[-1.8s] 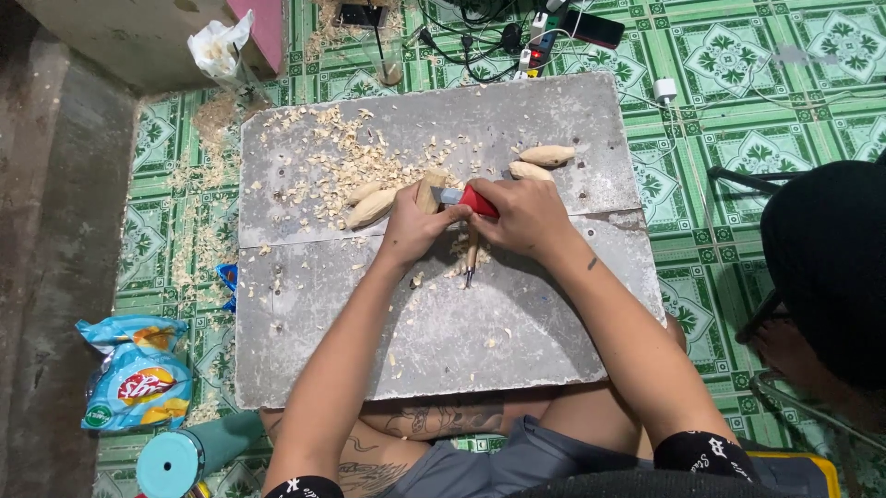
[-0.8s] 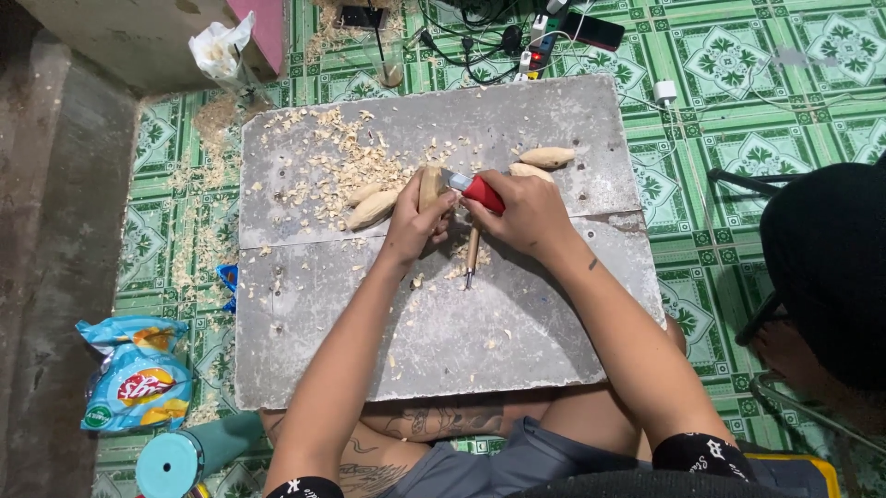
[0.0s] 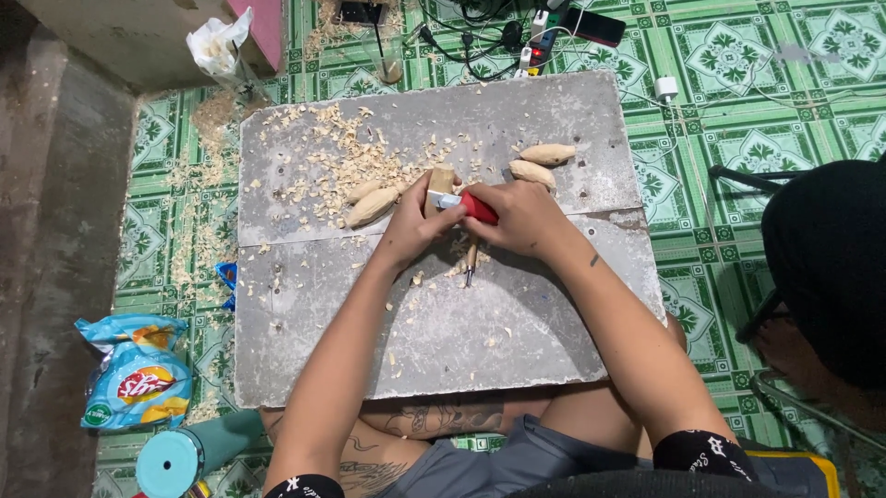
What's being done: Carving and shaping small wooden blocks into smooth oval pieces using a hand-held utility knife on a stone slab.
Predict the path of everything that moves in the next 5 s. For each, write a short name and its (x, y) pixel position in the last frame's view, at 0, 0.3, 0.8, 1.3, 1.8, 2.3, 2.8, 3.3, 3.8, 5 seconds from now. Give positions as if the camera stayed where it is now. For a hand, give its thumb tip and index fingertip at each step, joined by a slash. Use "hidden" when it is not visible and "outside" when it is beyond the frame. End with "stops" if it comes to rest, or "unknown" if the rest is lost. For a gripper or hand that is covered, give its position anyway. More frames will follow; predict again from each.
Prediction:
red-handled utility knife: (471, 206) (475, 205) (476, 189) (475, 201) (477, 205) (475, 196) (478, 192) (476, 201) (475, 196) (474, 204)
left hand: (466, 211)/(458, 187) (475, 215)/(455, 204) (473, 189)/(443, 193) (469, 205)/(447, 188) (478, 212)/(450, 203) (478, 202)/(447, 202) (473, 194)/(440, 200) (469, 206)/(451, 197) (475, 198)/(445, 207) (473, 211)/(450, 200)
right hand: (469, 221)/(469, 198) (475, 220)/(474, 195) (474, 205)/(478, 178) (472, 217)/(473, 191) (476, 218)/(473, 192) (475, 213)/(474, 183) (474, 203)/(476, 176) (473, 217)/(473, 190) (472, 212)/(475, 180) (470, 217)/(468, 189)

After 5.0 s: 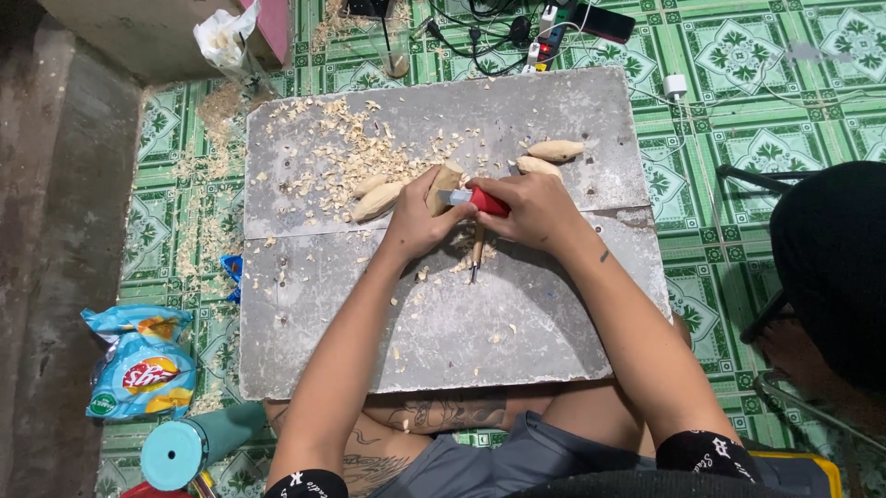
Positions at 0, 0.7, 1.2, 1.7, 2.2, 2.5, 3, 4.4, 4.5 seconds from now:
red-handled utility knife: (480, 201) (480, 190) (481, 188) (482, 198) (481, 190) (480, 188) (484, 178) (477, 191) (477, 190)
left hand: (479, 207)/(457, 196) (482, 195)/(449, 194) (479, 193)/(447, 188) (484, 205)/(459, 192) (484, 198)/(450, 199) (481, 196)/(448, 195) (480, 183)/(447, 194) (482, 199)/(451, 195) (481, 198)/(450, 194)
right hand: (476, 213)/(475, 185) (476, 204)/(479, 173) (478, 199)/(480, 170) (480, 212)/(477, 183) (477, 206)/(478, 174) (475, 204)/(479, 172) (478, 193)/(485, 161) (475, 206)/(472, 171) (473, 206)/(470, 169)

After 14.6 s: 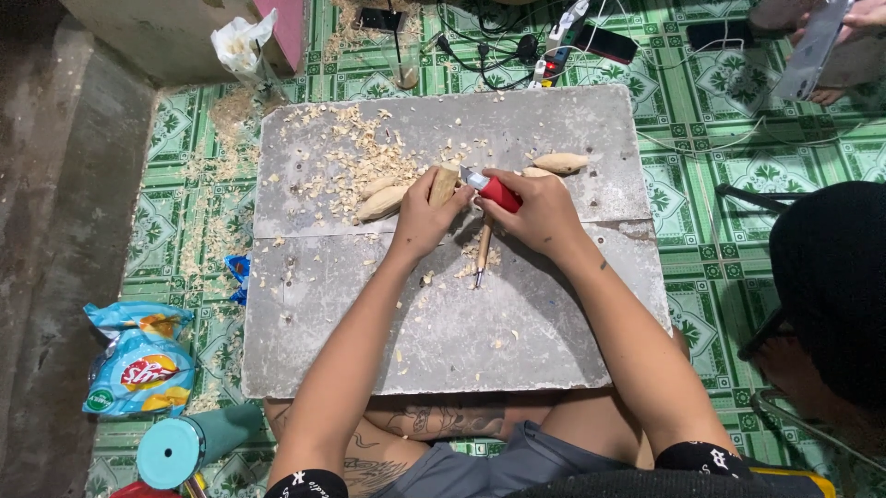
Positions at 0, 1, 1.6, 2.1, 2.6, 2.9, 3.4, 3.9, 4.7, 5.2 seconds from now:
red-handled utility knife: (493, 190) (492, 197) (488, 199) (484, 211) (488, 204) (496, 194) (490, 213) stops
left hand: (477, 192)/(461, 192) (449, 183)/(442, 177) (456, 210)/(450, 182) (485, 225)/(469, 198) (489, 213)/(460, 207) (496, 208)/(464, 206) (491, 222)/(467, 205) (490, 211)/(455, 206) (491, 218)/(465, 204) (490, 213)/(456, 206)
right hand: (487, 203)/(484, 172) (486, 211)/(487, 184) (479, 214)/(479, 183) (481, 226)/(477, 196) (487, 218)/(482, 187) (492, 209)/(492, 177) (485, 228)/(479, 195) (486, 220)/(482, 186) (486, 226)/(481, 193) (487, 218)/(483, 187)

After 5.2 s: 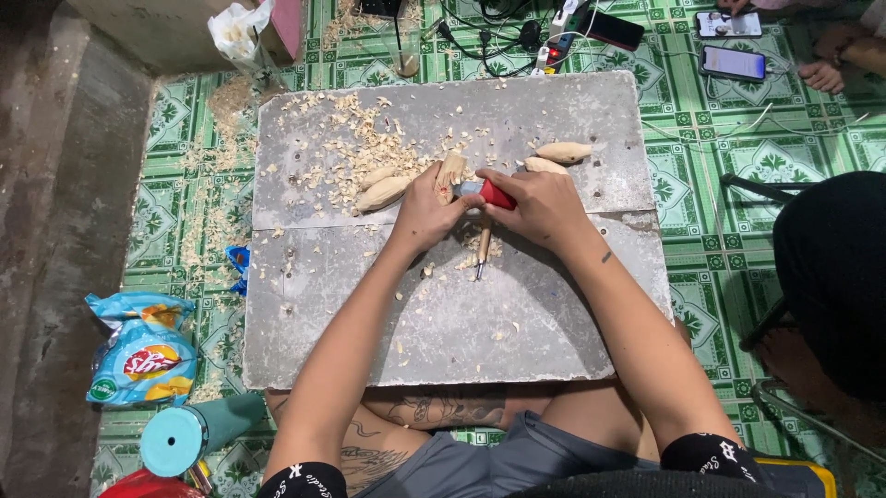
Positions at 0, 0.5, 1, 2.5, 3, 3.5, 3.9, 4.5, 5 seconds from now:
left hand: (491, 199)/(456, 193) (487, 182)/(453, 188) (487, 204)/(462, 182) (491, 198)/(456, 178) (490, 201)/(461, 186) (492, 192)/(453, 188) (488, 182)/(454, 182) (485, 204)/(467, 178) (486, 196)/(451, 191)

